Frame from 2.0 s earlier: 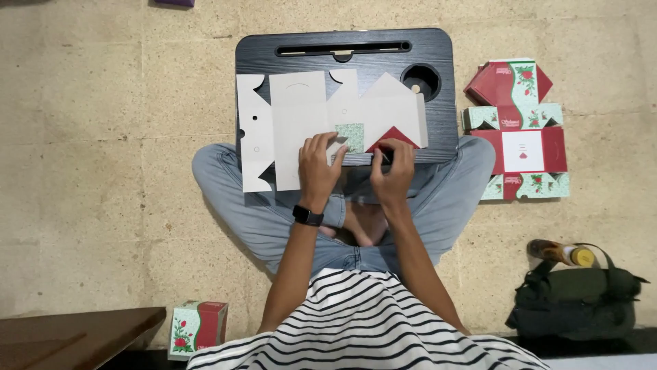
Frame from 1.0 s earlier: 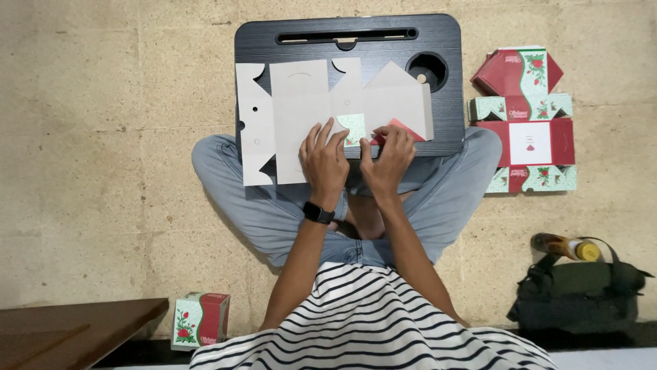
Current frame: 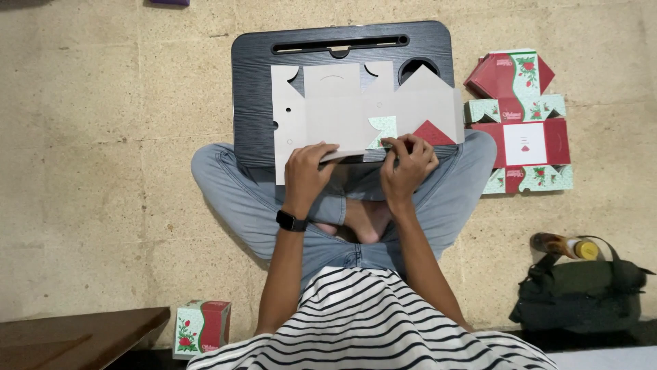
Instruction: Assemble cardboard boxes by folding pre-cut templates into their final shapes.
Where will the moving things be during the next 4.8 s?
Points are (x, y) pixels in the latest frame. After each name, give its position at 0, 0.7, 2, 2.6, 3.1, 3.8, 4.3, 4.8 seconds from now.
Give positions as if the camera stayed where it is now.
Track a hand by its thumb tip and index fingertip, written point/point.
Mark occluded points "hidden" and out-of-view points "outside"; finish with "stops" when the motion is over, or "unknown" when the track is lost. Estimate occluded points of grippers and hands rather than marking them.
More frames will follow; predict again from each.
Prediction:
red and mint floral cardboard box template: (364, 113) (362, 110) (361, 110) (361, 112) (362, 111) (380, 110) stops
left hand: (337, 162)/(339, 147) (343, 143)/(320, 133) (309, 144)/(308, 126) (343, 139)/(319, 138) (319, 141)/(318, 137) (306, 150)/(302, 152) (314, 149)/(308, 139) (321, 147)/(309, 137)
right hand: (393, 147)/(386, 144) (350, 140)/(382, 139) (359, 138)/(380, 140) (358, 140)/(379, 140) (361, 138)/(381, 141) (379, 138)/(398, 141) (375, 137)/(386, 131) (326, 141)/(360, 122)

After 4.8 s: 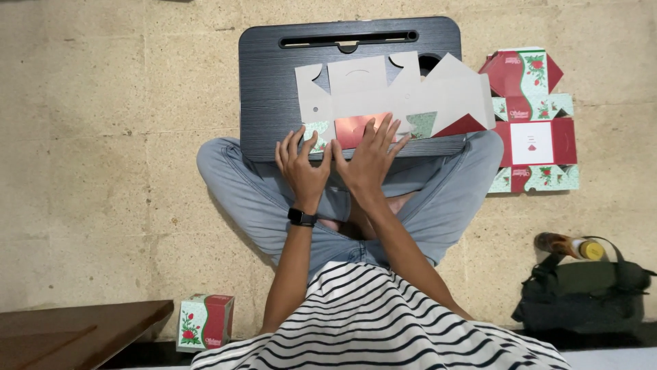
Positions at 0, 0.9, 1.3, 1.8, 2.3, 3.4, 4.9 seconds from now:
red and mint floral cardboard box template: (390, 105) (389, 104) (390, 105) (391, 105) (352, 116) (290, 118) (287, 122)
left hand: (329, 144)/(317, 134) (307, 145)/(311, 135) (322, 141)/(314, 133) (304, 149)/(314, 139) (252, 178)/(269, 167) (300, 151)/(312, 157) (357, 129)/(350, 128)
right hand: (334, 139)/(369, 120) (331, 141)/(368, 119) (330, 141)/(369, 119) (331, 142)/(370, 121) (339, 180)/(350, 142) (366, 176)/(358, 162) (359, 127)/(380, 111)

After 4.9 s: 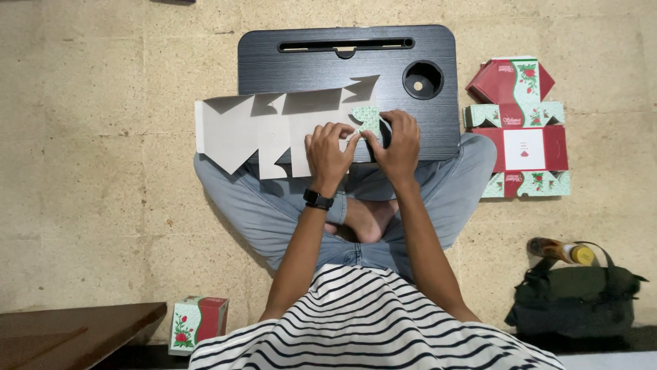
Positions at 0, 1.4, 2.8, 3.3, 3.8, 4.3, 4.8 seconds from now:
red and mint floral cardboard box template: (288, 126) (289, 124) (311, 128) (309, 119) (313, 120) (315, 111) (308, 104)
left hand: (359, 134)/(352, 133) (356, 130)/(354, 130) (341, 181)/(344, 146) (327, 140)/(309, 120) (340, 139)/(316, 124) (338, 129)/(317, 100) (336, 122)/(328, 99)
right hand: (360, 133)/(382, 117) (371, 131)/(371, 125) (399, 138)/(390, 130) (395, 143)/(385, 139) (381, 137)/(384, 127) (341, 133)/(375, 105) (351, 121)/(354, 112)

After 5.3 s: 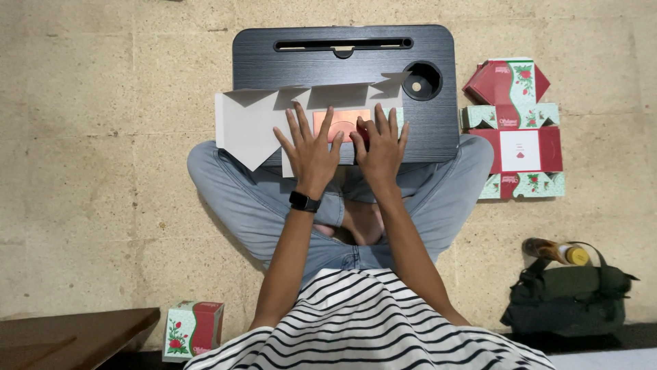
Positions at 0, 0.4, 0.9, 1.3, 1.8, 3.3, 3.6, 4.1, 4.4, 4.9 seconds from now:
red and mint floral cardboard box template: (310, 115) (311, 114) (314, 114) (315, 115) (315, 115) (342, 118) stops
left hand: (341, 132)/(331, 108) (331, 133)/(333, 109) (326, 135)/(329, 113) (344, 132)/(329, 114) (325, 141)/(329, 113) (328, 142)/(309, 119) (325, 136)/(324, 127) (330, 138)/(323, 127) (326, 138)/(325, 127) (308, 143)/(325, 127)
right hand: (351, 134)/(361, 123) (359, 134)/(360, 124) (368, 137)/(362, 124) (351, 133)/(363, 125) (360, 134)/(362, 125) (419, 124)/(439, 116) (385, 137)/(385, 129) (337, 136)/(356, 123) stops

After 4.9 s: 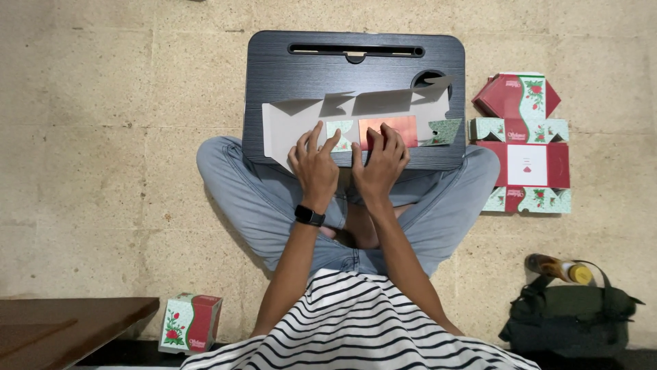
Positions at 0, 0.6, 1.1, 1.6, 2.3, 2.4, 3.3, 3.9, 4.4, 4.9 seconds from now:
red and mint floral cardboard box template: (356, 120) (356, 120) (359, 120) (386, 120) (386, 118) (386, 118) (386, 117) (388, 118) (390, 119) (391, 122)
left hand: (323, 148)/(340, 133) (336, 146)/(340, 134) (325, 153)/(338, 139) (335, 162)/(336, 152) (342, 148)/(329, 141) (341, 148)/(329, 140) (312, 152)/(326, 132) (309, 134)/(318, 113) (305, 126)/(306, 110) (306, 145)/(306, 118)
right hand: (353, 143)/(370, 132) (354, 143)/(370, 132) (356, 144)/(373, 131) (382, 145)/(397, 132) (351, 145)/(368, 145) (350, 147)/(368, 146) (357, 147)/(368, 144) stops

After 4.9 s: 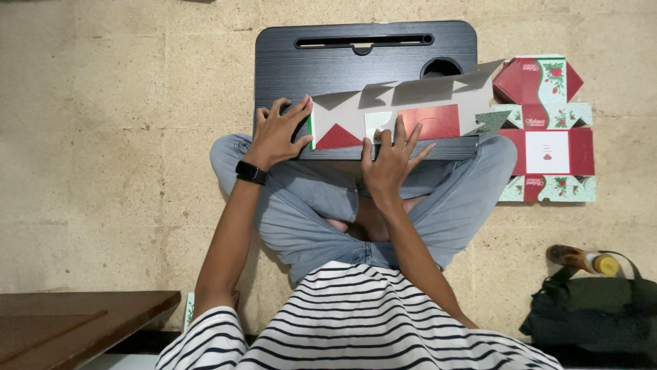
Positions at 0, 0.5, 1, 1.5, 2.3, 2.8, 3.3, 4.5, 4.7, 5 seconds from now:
red and mint floral cardboard box template: (397, 111) (396, 110) (329, 111) (320, 106) (322, 93) (326, 95) (325, 95) (334, 95) stops
left hand: (312, 138)/(312, 111) (311, 157)/(306, 101) (323, 163)/(320, 153) (330, 119)/(329, 115) (335, 112)/(340, 110) (337, 115)/(342, 112) (340, 116)/(347, 115) (306, 115)/(294, 100) (314, 115)/(315, 106) (336, 120)/(330, 108)
right hand: (365, 140)/(377, 138) (364, 139)/(374, 137) (324, 164)/(322, 139) (406, 110)/(405, 104) (389, 104)/(392, 101) (394, 111)/(394, 112) (384, 114)/(386, 110) (404, 113)/(404, 120) (399, 113)/(403, 120) (398, 113)/(399, 119)

